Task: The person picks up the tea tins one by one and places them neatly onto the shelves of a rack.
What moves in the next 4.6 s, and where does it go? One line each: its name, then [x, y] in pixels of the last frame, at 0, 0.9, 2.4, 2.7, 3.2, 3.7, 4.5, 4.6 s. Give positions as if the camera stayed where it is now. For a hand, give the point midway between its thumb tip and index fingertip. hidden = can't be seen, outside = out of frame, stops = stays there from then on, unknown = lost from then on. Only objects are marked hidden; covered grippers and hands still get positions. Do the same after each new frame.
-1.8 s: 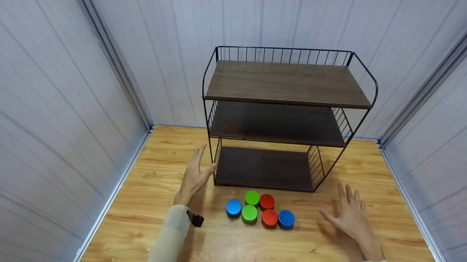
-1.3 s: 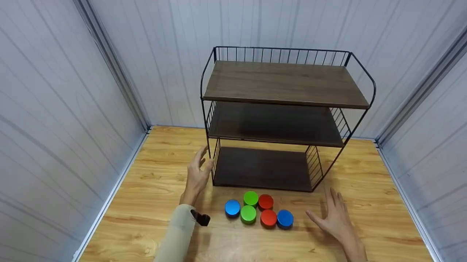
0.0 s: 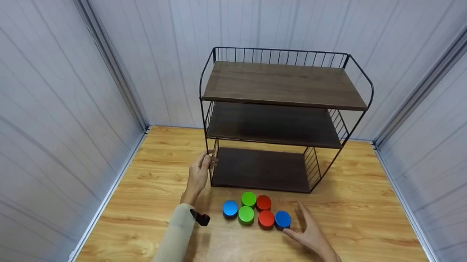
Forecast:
blue round tea tin: [282, 221] [282, 221] [283, 220] [285, 217] [287, 208] [289, 197] [297, 179] [298, 176]
right hand: [289, 212] [278, 215] [278, 217] [280, 214] [284, 206] [285, 195] [292, 178] [293, 176]

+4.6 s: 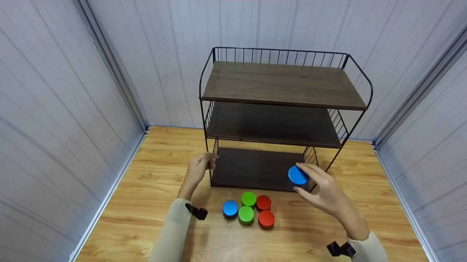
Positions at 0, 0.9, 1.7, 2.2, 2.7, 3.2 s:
blue round tea tin: [298, 176] [308, 162] [313, 150] [319, 138] [324, 122] [331, 104]
right hand: [293, 175] [302, 162] [309, 150] [314, 138] [318, 121] [326, 103]

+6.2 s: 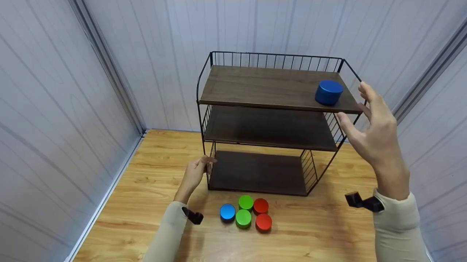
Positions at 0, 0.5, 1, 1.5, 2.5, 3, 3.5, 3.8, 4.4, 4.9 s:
right hand: [347, 99] [343, 127] [331, 150] [319, 169] [303, 189] [291, 191] [285, 196] [283, 200] [276, 211] [269, 218]

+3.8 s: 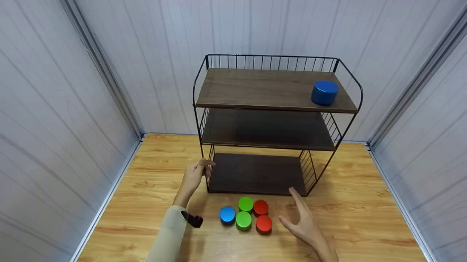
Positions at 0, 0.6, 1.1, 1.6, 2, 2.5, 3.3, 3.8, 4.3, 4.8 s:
red round tea tin: [264, 225] [264, 225] [264, 225] [264, 225] [264, 225] [264, 226] [264, 227] [264, 225] [264, 221] [264, 214]
right hand: [282, 201] [276, 212] [269, 219] [264, 222] [262, 223] [262, 224] [262, 225] [262, 223] [263, 219] [263, 213]

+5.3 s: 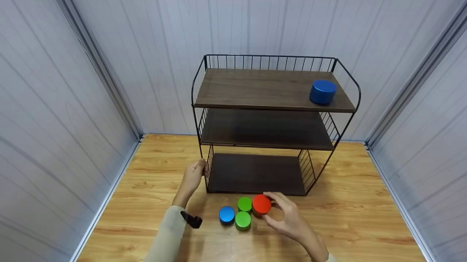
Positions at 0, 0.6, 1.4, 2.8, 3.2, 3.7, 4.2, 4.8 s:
red round tea tin: [261, 205] [260, 194] [269, 176] [278, 144] [278, 132] [280, 117] [277, 104] [266, 92]
right hand: [261, 204] [259, 194] [269, 176] [280, 145] [280, 132] [281, 117] [279, 103] [267, 91]

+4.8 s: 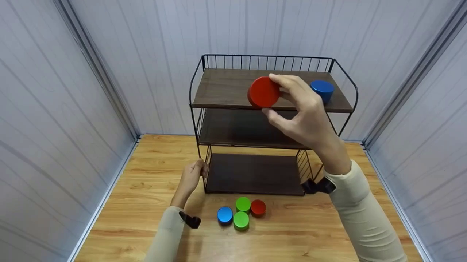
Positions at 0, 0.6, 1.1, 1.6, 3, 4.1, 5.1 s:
red round tea tin: [263, 92] [253, 86] [245, 85] [237, 85] [231, 86] stops
right hand: [265, 92] [256, 84] [248, 84] [240, 83] [231, 84] [234, 85] [255, 108]

